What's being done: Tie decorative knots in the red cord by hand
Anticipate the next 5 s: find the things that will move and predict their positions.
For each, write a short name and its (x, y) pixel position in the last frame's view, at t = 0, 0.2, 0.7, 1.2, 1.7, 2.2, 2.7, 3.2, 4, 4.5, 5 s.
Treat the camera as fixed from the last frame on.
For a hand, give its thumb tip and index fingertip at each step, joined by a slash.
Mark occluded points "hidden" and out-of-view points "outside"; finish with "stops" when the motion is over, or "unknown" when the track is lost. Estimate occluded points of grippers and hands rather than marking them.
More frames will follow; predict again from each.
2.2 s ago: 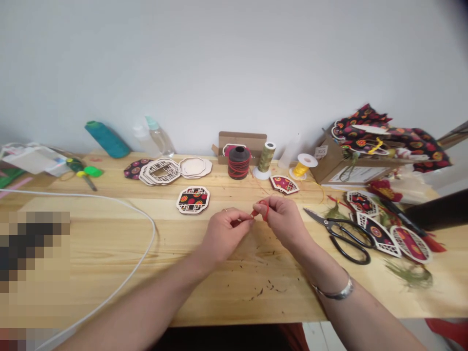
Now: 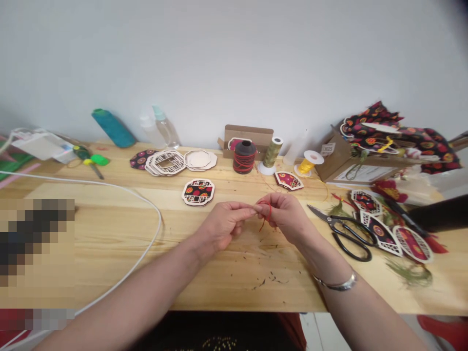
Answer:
short red cord: (266, 212) (266, 212) (269, 211) (258, 206) (250, 205) (250, 204) (254, 213) (257, 208) (264, 209) (269, 205) (265, 209)
left hand: (259, 211)/(260, 210) (258, 211)/(261, 210) (261, 211)/(262, 209) (257, 203)/(254, 205) (253, 202)/(251, 203) (251, 201)/(248, 205) (257, 208)/(258, 208) (261, 211)/(261, 211) stops
right hand: (251, 206)/(259, 209) (252, 207)/(258, 210) (253, 205)/(260, 209) (258, 201)/(259, 213) (252, 217)/(247, 223) (263, 208)/(260, 217) (257, 210)/(252, 210) (260, 198)/(259, 207) (256, 202)/(261, 209) (260, 199)/(264, 208) (256, 201)/(258, 211)

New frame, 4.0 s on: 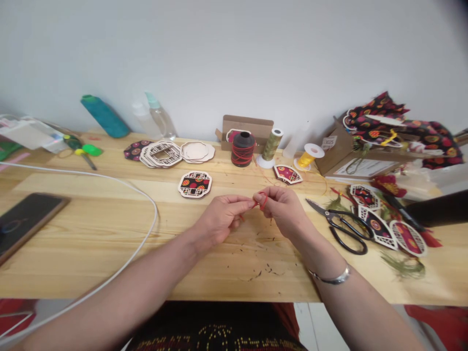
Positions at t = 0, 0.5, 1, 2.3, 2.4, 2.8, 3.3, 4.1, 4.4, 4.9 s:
short red cord: (261, 202) (267, 198) (262, 202) (263, 197) (263, 197) (265, 197) (262, 201) (263, 202) (255, 198) (248, 195)
left hand: (258, 202)/(258, 203) (260, 201)/(259, 202) (259, 201)/(257, 202) (259, 208)/(261, 211) (258, 208)/(261, 210) (252, 200)/(252, 205) (256, 201)/(260, 198) (257, 203)/(259, 202) (253, 196)/(253, 200) (249, 193)/(249, 194)
right hand: (253, 195)/(258, 202) (257, 192)/(261, 201) (253, 194)/(255, 204) (261, 192)/(261, 199) (260, 190)/(262, 199) (258, 191)/(264, 198) (252, 194)/(259, 202) (251, 198)/(260, 202) (255, 197)/(252, 200) (248, 208)/(246, 218)

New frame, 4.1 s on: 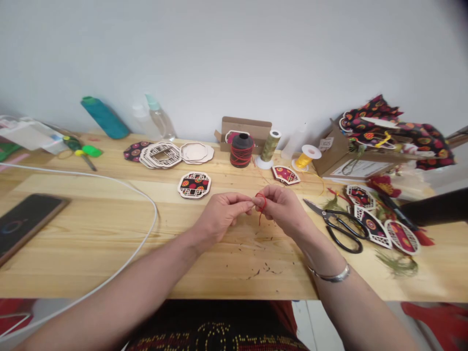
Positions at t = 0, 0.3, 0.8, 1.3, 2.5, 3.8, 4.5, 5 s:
short red cord: (261, 203) (253, 199) (247, 196) (244, 196) (254, 197) (260, 197) (263, 199) (262, 201)
left hand: (255, 203)/(258, 203) (251, 197)/(252, 200) (247, 194)/(248, 195) (246, 196)/(245, 197) (255, 199)/(254, 201) (253, 197)/(253, 201) (257, 212)/(262, 213) (254, 200)/(258, 192)
right hand: (249, 199)/(258, 203) (254, 197)/(251, 200) (247, 208)/(245, 218) (259, 202)/(255, 207) (250, 196)/(246, 200) (260, 191)/(262, 199) (255, 189)/(262, 201) (253, 193)/(259, 202)

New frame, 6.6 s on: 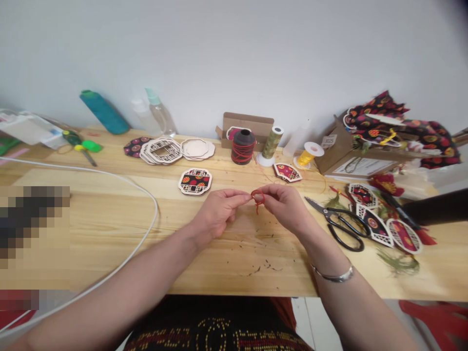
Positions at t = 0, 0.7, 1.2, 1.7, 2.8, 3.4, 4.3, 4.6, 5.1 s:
short red cord: (257, 198) (249, 196) (245, 194) (249, 201) (260, 198) (257, 200) (262, 195) stops
left hand: (253, 196)/(252, 197) (250, 191)/(249, 194) (249, 192)/(247, 195) (255, 197)/(254, 198) (258, 198)/(258, 200) (256, 199)/(254, 203) (258, 201)/(259, 205) (257, 203)/(259, 204) (259, 206)/(261, 208)
right hand: (255, 195)/(253, 199) (248, 207)/(248, 216) (248, 208)/(251, 219) (250, 197)/(253, 194) (253, 192)/(253, 203) (259, 196)/(257, 201) (262, 192)/(261, 197) stops

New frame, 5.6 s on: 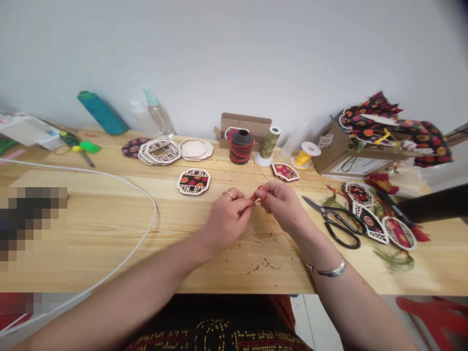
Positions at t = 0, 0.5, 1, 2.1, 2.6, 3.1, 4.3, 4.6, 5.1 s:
short red cord: (260, 195) (260, 195) (261, 198) (259, 202) (261, 201) (261, 199) (250, 195) (246, 196) (245, 193)
left hand: (251, 204)/(259, 205) (251, 204)/(258, 206) (245, 194)/(247, 194) (254, 199)/(253, 204) (254, 199)/(254, 202) (255, 199)/(255, 201) (249, 193)/(250, 194) (246, 189)/(246, 190) (244, 190)/(244, 192)
right hand: (255, 191)/(259, 197) (253, 190)/(259, 196) (254, 190)/(261, 196) (249, 197)/(258, 201) (252, 196)/(260, 199) (252, 196)/(260, 199) (254, 194)/(255, 202) (247, 202)/(248, 215) (253, 198)/(255, 211)

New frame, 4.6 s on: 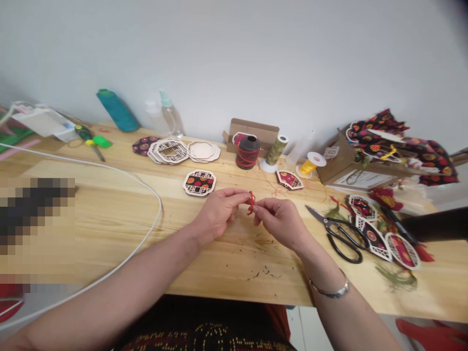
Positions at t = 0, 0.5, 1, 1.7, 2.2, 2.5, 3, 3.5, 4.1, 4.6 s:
short red cord: (252, 201) (250, 198) (254, 205) (269, 205) (271, 201) (269, 204) (271, 204) (267, 201) (261, 197) (264, 204)
left hand: (252, 194)/(252, 196) (250, 195)/(250, 197) (257, 202)/(257, 203) (263, 207)/(262, 208) (264, 208)/(262, 208) (261, 206)/(261, 207) (264, 206)/(262, 210) (265, 204)/(264, 204) (268, 211)/(265, 213) (268, 212)/(266, 215)
right hand: (253, 207)/(253, 220) (258, 204)/(259, 216) (256, 205)/(256, 198) (259, 197)/(263, 204) (262, 197)/(263, 203) (259, 200)/(262, 204) (261, 199)/(265, 207) (261, 195)/(263, 203) (260, 192)/(260, 206) (256, 199)/(262, 208)

